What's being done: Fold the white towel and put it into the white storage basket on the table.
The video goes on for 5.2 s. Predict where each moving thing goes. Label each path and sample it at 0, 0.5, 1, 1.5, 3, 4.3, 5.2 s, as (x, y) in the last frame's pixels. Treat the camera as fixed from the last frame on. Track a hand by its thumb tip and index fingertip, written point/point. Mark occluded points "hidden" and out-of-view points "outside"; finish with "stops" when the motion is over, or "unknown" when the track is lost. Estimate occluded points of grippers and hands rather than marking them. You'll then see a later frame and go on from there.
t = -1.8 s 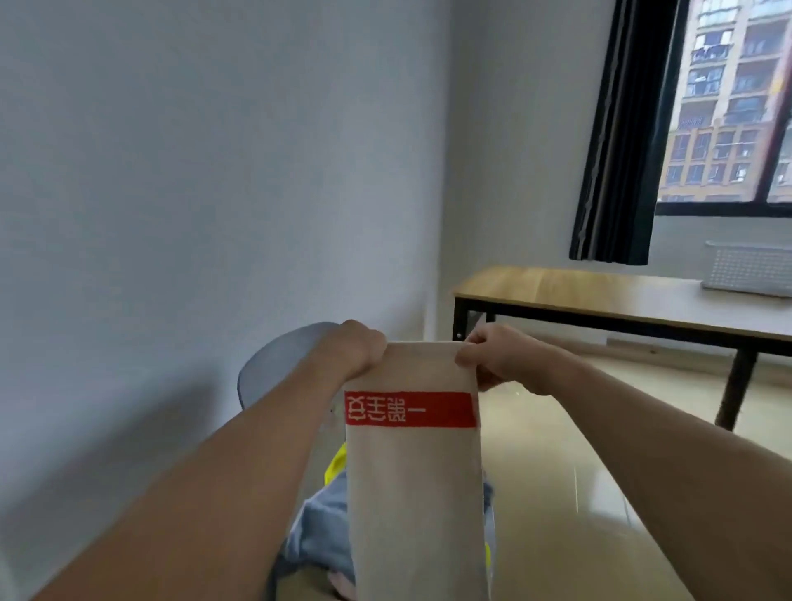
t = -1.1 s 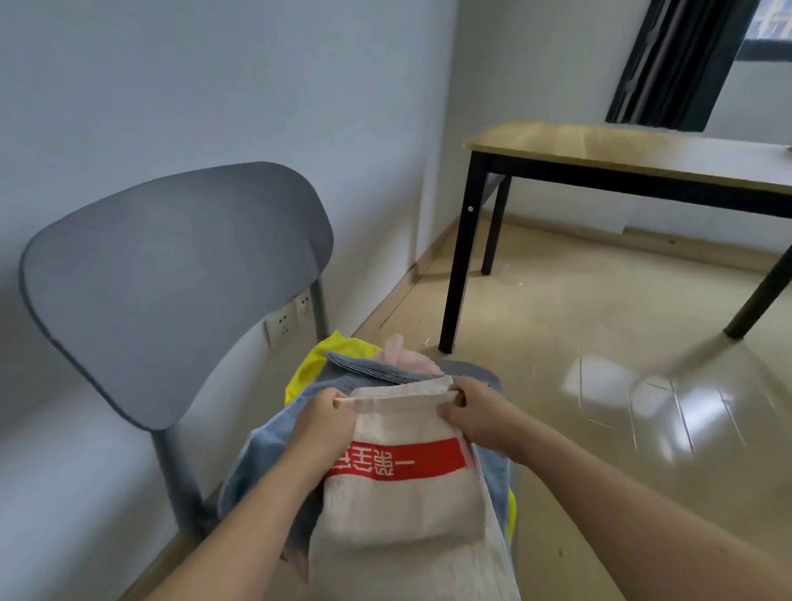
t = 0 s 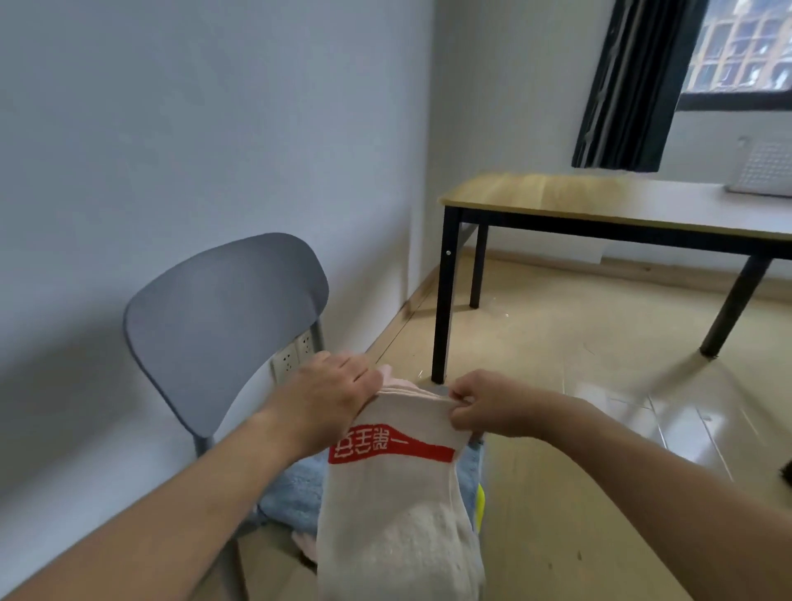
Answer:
white towel with red stripe: (394, 496) (317, 510) (280, 462) (323, 452) (465, 483) (410, 372) (398, 469)
left hand: (374, 405)/(373, 392) (314, 336)/(346, 324) (286, 273)/(314, 267) (315, 258)/(356, 210) (378, 303)/(343, 323) (339, 332)/(326, 339) (353, 423)/(353, 420)
right hand: (446, 420)/(446, 422) (424, 445)/(429, 460) (378, 414)/(378, 421) (412, 357)/(403, 383) (509, 290)/(465, 254) (450, 354)/(476, 343) (426, 420)/(429, 418)

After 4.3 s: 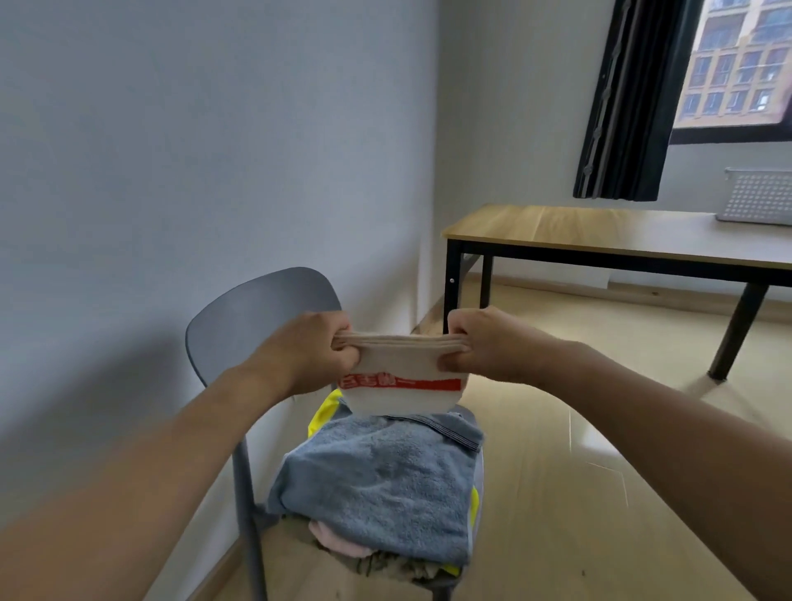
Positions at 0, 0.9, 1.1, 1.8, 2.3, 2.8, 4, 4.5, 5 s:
white towel with red stripe: (403, 375) (401, 470) (403, 474) (401, 458) (405, 480) (404, 490) (405, 482) (409, 475) (413, 475)
left hand: (350, 345)/(340, 350) (362, 430)/(362, 428) (364, 435)/(364, 433) (371, 415)/(381, 411) (366, 513)/(370, 498) (370, 485)/(369, 477) (372, 521)/(384, 493) (370, 453)/(361, 457) (367, 455)/(362, 460)
right hand: (435, 362)/(455, 353) (426, 427)/(428, 425) (425, 431)/(425, 427) (427, 426)/(428, 418) (445, 502)/(436, 484) (451, 509)/(435, 477) (440, 502)/(445, 499) (436, 452)/(440, 462) (434, 480)/(452, 481)

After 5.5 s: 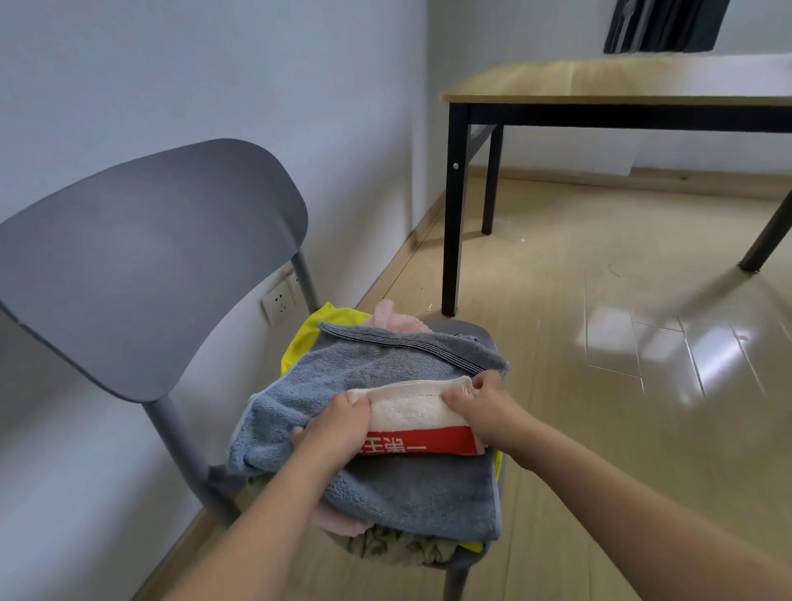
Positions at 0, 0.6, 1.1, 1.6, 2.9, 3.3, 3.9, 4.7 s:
white towel with red stripe: (416, 419) (437, 381) (477, 283) outside outside outside outside outside
left hand: (358, 393)/(348, 398) (379, 324)/(386, 333) (421, 236)/(420, 256) outside outside outside outside outside
right hand: (443, 386)/(465, 388) (487, 305)/(474, 338) (520, 254)/(514, 265) outside outside outside outside outside

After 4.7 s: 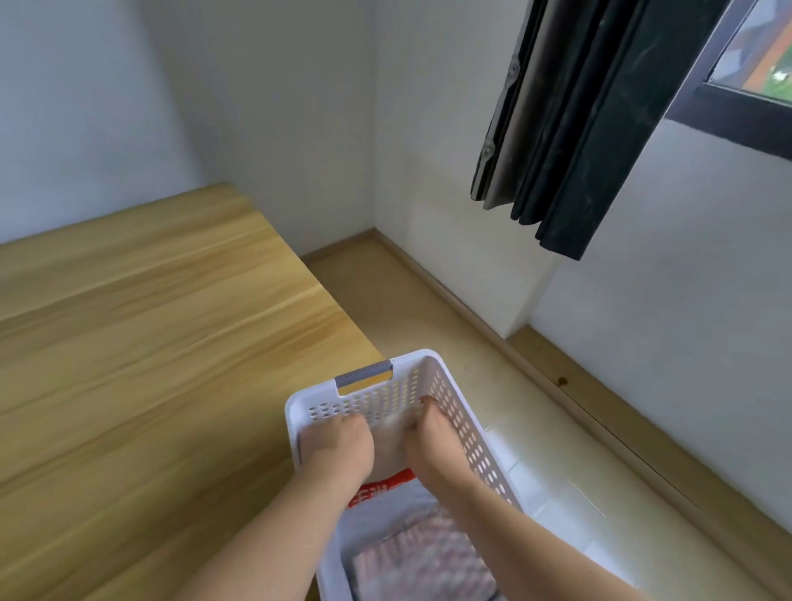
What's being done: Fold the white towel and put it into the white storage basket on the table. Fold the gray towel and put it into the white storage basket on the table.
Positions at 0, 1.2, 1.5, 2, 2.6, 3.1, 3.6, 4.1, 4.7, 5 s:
left hand: (342, 436)/(351, 427) (353, 469)/(347, 425) (347, 465)/(346, 423) (349, 438)/(342, 418) outside unknown
right hand: (406, 414)/(410, 414) (423, 450)/(407, 420) (421, 458)/(407, 412) (436, 461)/(423, 431) outside/(193, 515) unknown

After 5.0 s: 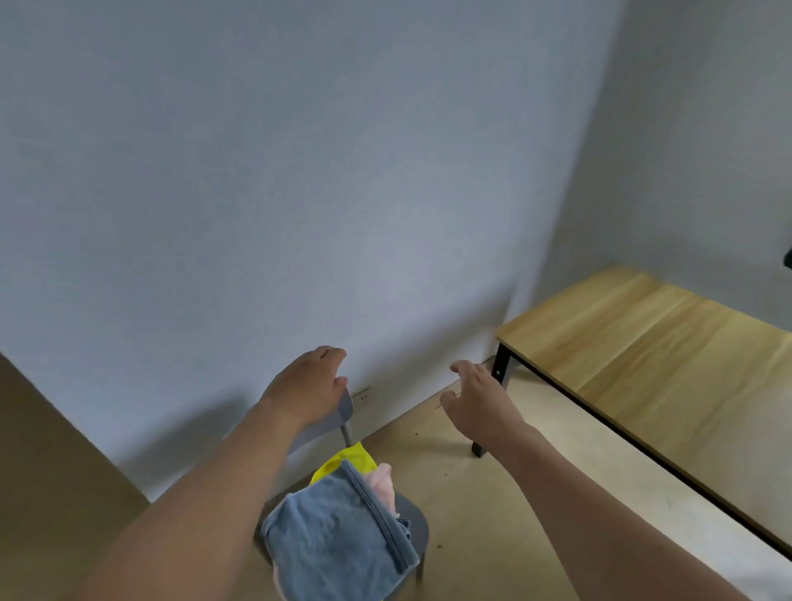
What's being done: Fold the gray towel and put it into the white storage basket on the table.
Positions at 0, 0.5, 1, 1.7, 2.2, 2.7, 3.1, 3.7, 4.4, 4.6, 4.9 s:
gray towel: (337, 535) (337, 535) (339, 550) (308, 581) (274, 600) (244, 580) (171, 566) outside outside outside outside
left hand: (343, 369)/(344, 344) (333, 375)/(340, 373) (350, 488)/(364, 479) (340, 530)/(352, 512) (303, 541)/(284, 544) (243, 479)/(244, 511) (200, 417)/(206, 419) outside/(18, 399) outside outside outside
right hand: (448, 387)/(451, 359) (393, 413)/(402, 394) (384, 534)/(390, 529) (360, 543)/(358, 541) (376, 545)/(379, 542) (378, 483)/(375, 491) (308, 456)/(277, 450) outside/(114, 436) outside outside outside

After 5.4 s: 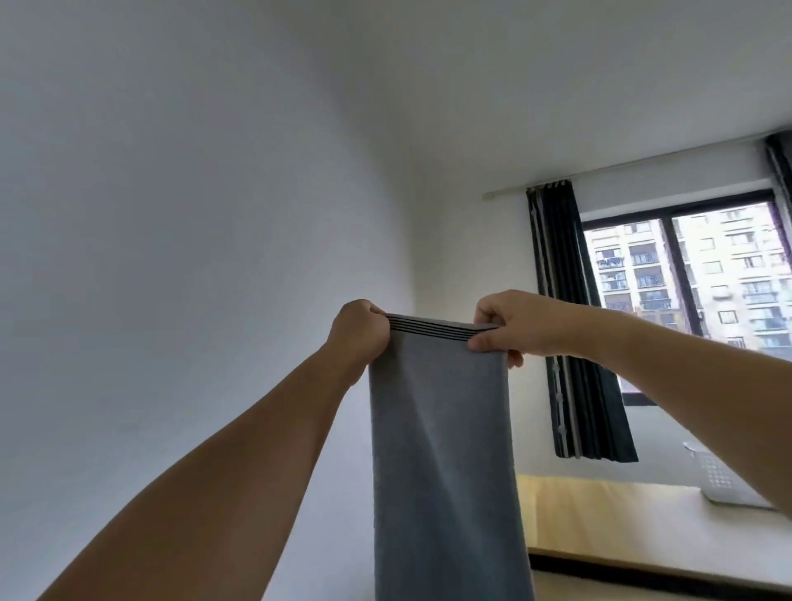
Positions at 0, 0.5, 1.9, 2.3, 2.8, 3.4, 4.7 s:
gray towel: (445, 471) (423, 548) outside outside outside outside outside
left hand: (371, 322)/(388, 319) (361, 328)/(373, 331) outside outside outside outside outside
right hand: (467, 343)/(480, 342) (483, 366)/(491, 369) outside outside outside outside outside

